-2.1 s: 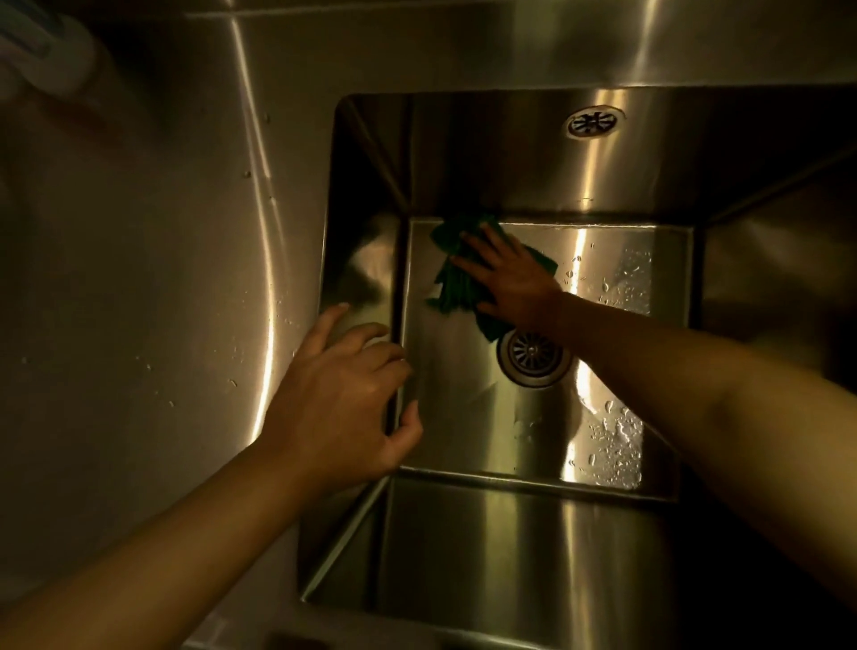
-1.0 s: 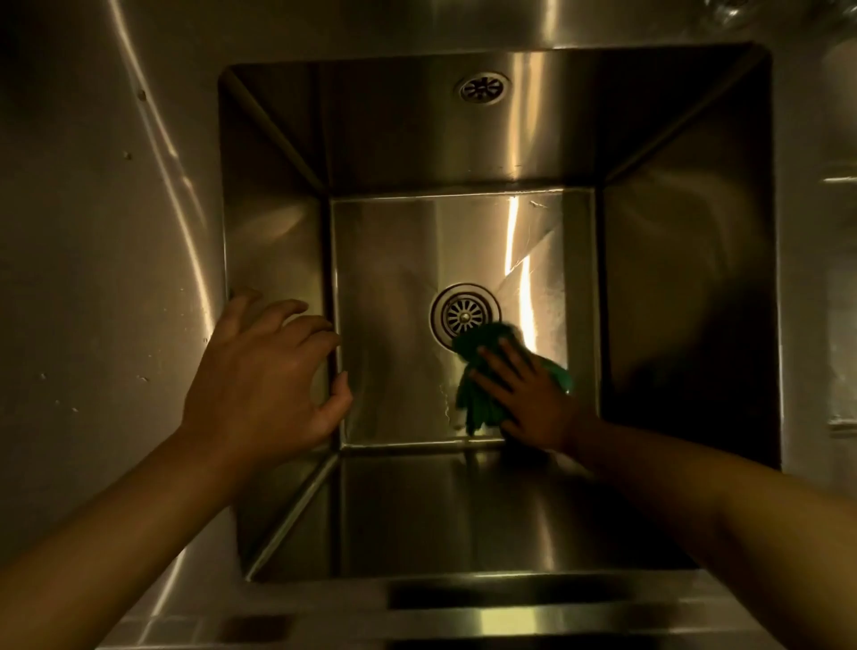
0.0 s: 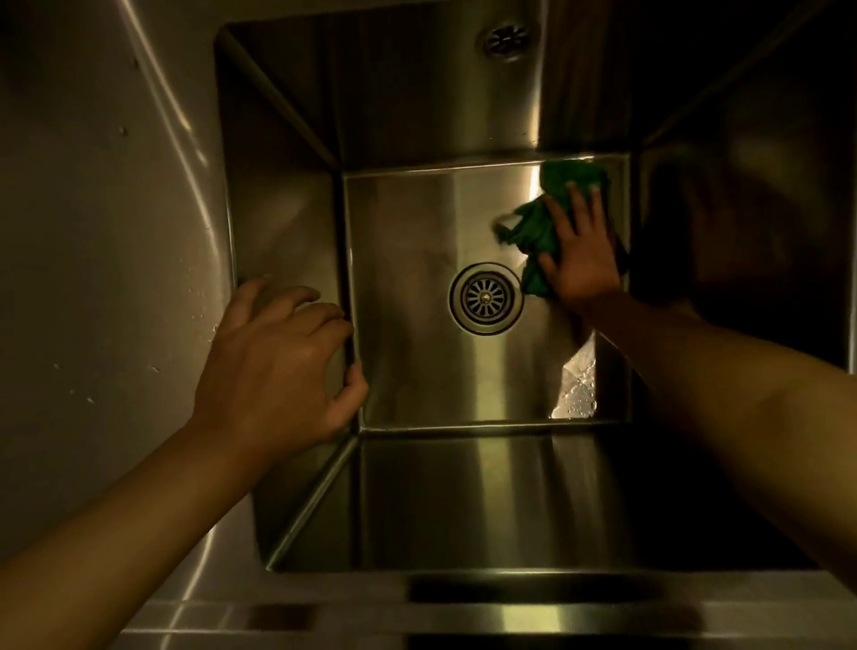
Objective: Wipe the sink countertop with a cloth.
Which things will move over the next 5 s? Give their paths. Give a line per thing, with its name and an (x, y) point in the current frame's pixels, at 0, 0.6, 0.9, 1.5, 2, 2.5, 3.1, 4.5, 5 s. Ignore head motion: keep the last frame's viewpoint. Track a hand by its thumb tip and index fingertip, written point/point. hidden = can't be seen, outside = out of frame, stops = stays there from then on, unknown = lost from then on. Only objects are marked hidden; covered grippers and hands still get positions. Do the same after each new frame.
green cleaning cloth: (557, 225) (460, 373) (395, 298) (573, 276) (402, 349) (548, 219) (419, 350) (386, 326) (497, 273)
right hand: (539, 259)/(552, 200) (476, 405)/(435, 376) (408, 330)/(374, 292) (558, 315)/(568, 257) (420, 375)/(379, 350) (541, 254)/(539, 197) (431, 387)/(394, 350) (388, 353)/(364, 318) (529, 292)/(519, 238)

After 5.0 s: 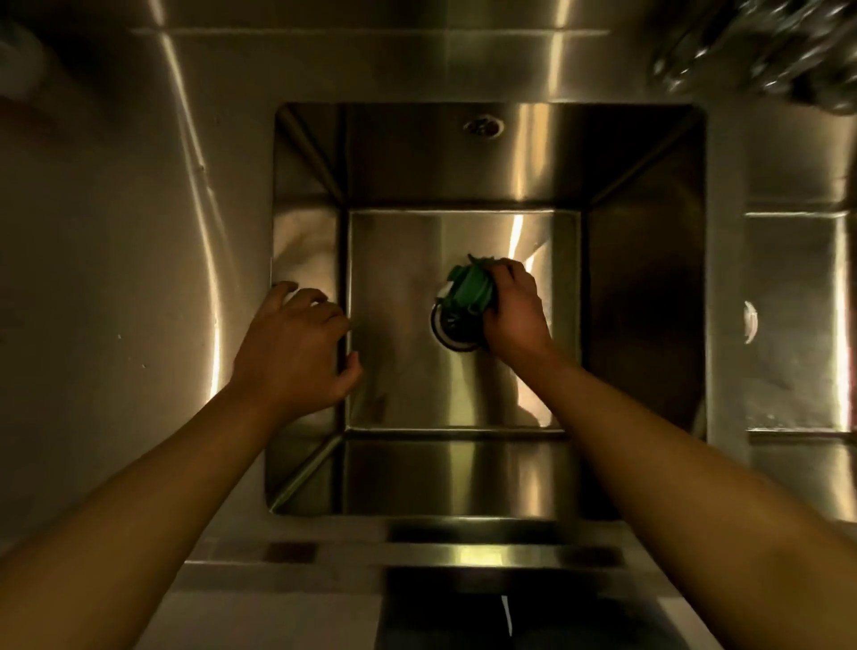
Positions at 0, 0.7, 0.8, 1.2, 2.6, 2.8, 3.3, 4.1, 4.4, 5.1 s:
green cleaning cloth: (469, 295) (638, 490) (664, 514) (695, 570) outside outside outside outside outside outside
left hand: (354, 357)/(334, 339) (453, 476)/(446, 420) (490, 505)/(483, 448) (579, 538)/(566, 499) (816, 604)/(817, 521) (802, 597)/(798, 515) (838, 597)/(828, 512) outside outside outside
right hand: (493, 311)/(487, 269) (658, 495)/(648, 434) (690, 529)/(674, 461) (704, 606)/(679, 525) outside outside outside outside outside outside

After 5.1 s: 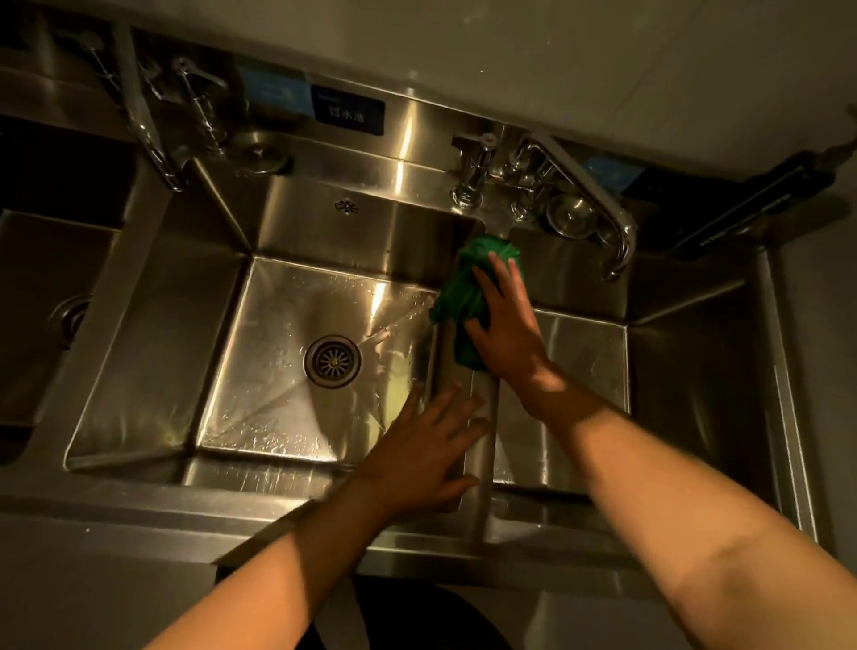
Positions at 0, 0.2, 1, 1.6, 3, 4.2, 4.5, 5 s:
green cleaning cloth: (474, 292) (476, 261) (467, 331) (403, 334) (406, 189) (204, 242) (221, 272) (177, 321)
left hand: (474, 476)/(485, 419) (473, 467)/(489, 408) (455, 479)/(467, 441) (323, 380)/(335, 346) (208, 306)/(210, 260) (138, 278)/(150, 232) stops
right hand: (469, 321)/(479, 271) (471, 280)/(484, 235) (461, 359)/(471, 312) (407, 349)/(414, 292) (404, 200)/(419, 179) (191, 237)/(212, 232) (214, 265)/(230, 264) (176, 312)/(177, 305)

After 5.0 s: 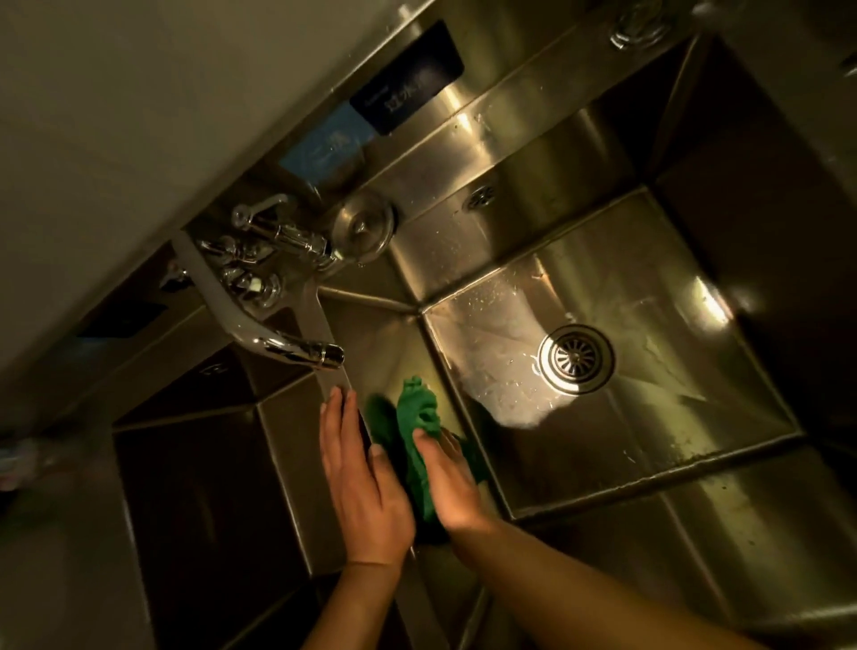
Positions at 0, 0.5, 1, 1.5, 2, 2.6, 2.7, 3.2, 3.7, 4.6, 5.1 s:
green cleaning cloth: (422, 440) (406, 343) (458, 474) (501, 533) (534, 583) (536, 539) (526, 534) (609, 576) (660, 491) (789, 525) (805, 367)
left hand: (375, 440)/(350, 393) (373, 441)/(350, 395) (376, 449)/(347, 392) (371, 447)/(345, 395) (454, 518)/(447, 461) outside/(510, 598) outside/(510, 595) (522, 632)/(502, 562) (575, 576)/(563, 544) (699, 530)/(679, 517) (785, 490)/(757, 483)
right hand: (416, 434)/(409, 421) (399, 338)/(404, 334) (445, 488)/(452, 481) (486, 578)/(500, 575) (540, 610)/(512, 561) (537, 559)/(524, 530) (521, 559)/(511, 528) (626, 615)/(595, 563) (650, 513)/(642, 490) (820, 559)/(784, 528) (854, 460)/(827, 431)

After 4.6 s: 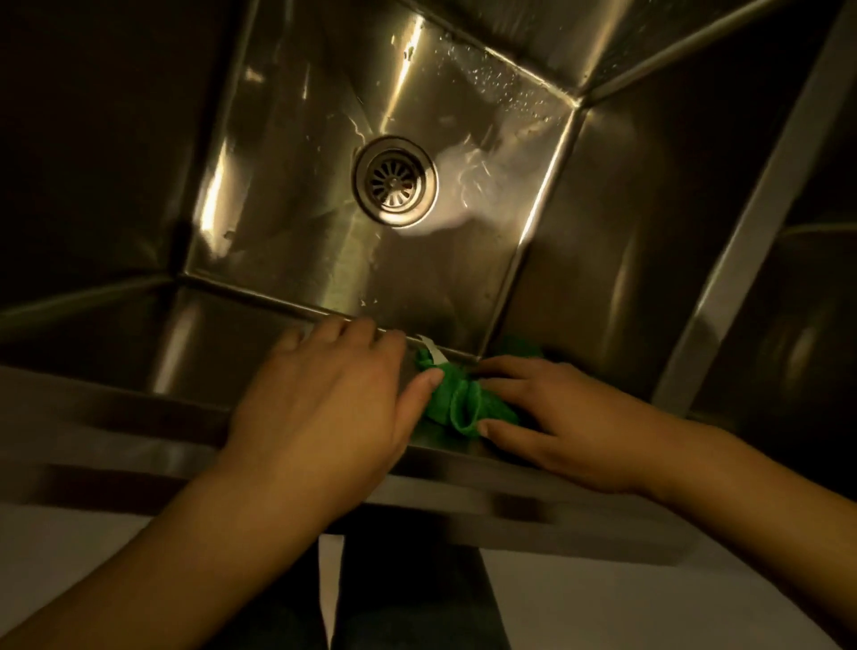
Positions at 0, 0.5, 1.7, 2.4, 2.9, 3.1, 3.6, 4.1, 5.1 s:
green cleaning cloth: (471, 395) (545, 314) (571, 293) (590, 160) (582, 211) (519, 79) outside outside outside
left hand: (434, 358)/(400, 349) (511, 367)/(477, 358) (572, 428)/(521, 409) (575, 376)/(545, 365) (549, 287)/(523, 244) (444, 171)/(457, 100) (262, 29)/(281, 18) (239, 44)/(265, 40) (256, 103)/(276, 78)
right hand: (478, 423)/(460, 397) (514, 382)/(509, 360) (553, 368)/(537, 327) (599, 212)/(582, 186) (588, 232)/(538, 215) (533, 127)/(477, 108) outside outside outside

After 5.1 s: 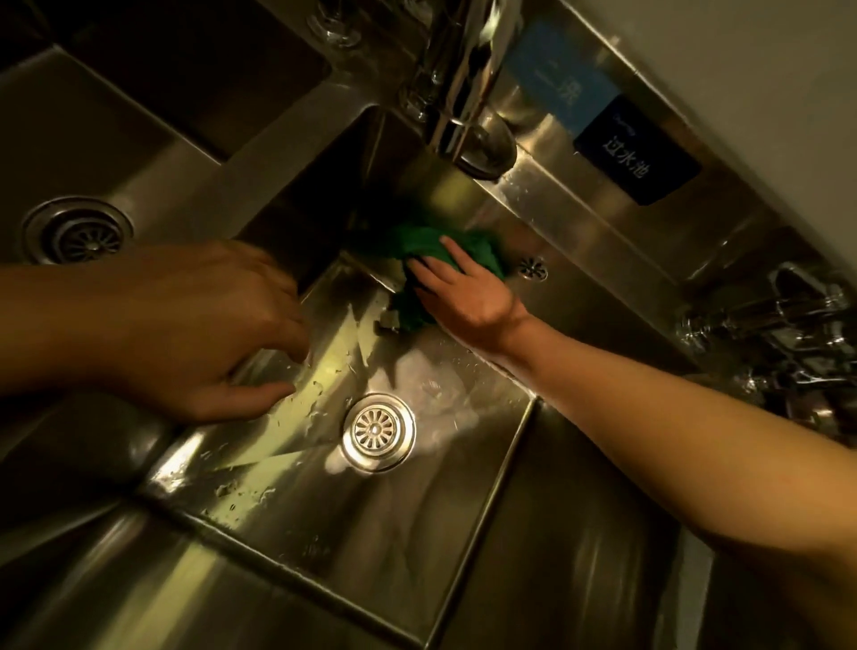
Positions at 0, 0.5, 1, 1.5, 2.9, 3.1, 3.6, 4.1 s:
green cleaning cloth: (435, 269) (522, 360) (568, 349) (348, 320) (338, 330) (381, 334) (464, 435) (331, 454)
right hand: (435, 298)/(423, 284) (547, 394)/(526, 373) (567, 386)/(539, 345) (357, 357)/(357, 312) (305, 355)/(332, 304) (354, 346)/(387, 307) (430, 444)/(476, 429) (288, 485)/(334, 431)

